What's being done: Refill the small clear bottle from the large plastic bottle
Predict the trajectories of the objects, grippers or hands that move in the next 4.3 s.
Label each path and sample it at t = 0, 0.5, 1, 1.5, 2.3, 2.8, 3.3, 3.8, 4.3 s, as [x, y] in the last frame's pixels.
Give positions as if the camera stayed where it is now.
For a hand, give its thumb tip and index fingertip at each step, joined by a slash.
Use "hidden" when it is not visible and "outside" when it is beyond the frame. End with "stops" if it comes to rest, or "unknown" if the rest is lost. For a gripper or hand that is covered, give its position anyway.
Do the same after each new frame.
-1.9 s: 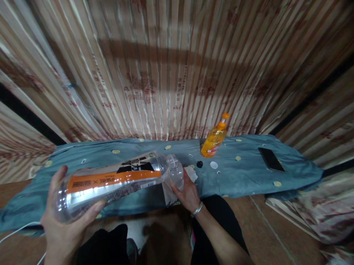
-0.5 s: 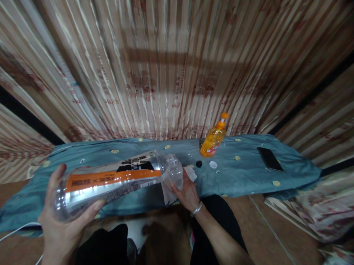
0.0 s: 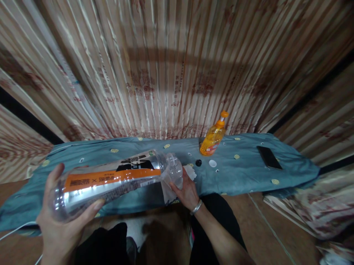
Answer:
left hand: [108, 193]/[58, 166] [107, 194]/[59, 166] [108, 194]/[58, 166] [108, 192]/[60, 164] [106, 194]/[60, 164] [110, 194]/[61, 164] [110, 192]/[63, 162] [111, 192]/[64, 162] [110, 191]/[66, 160]

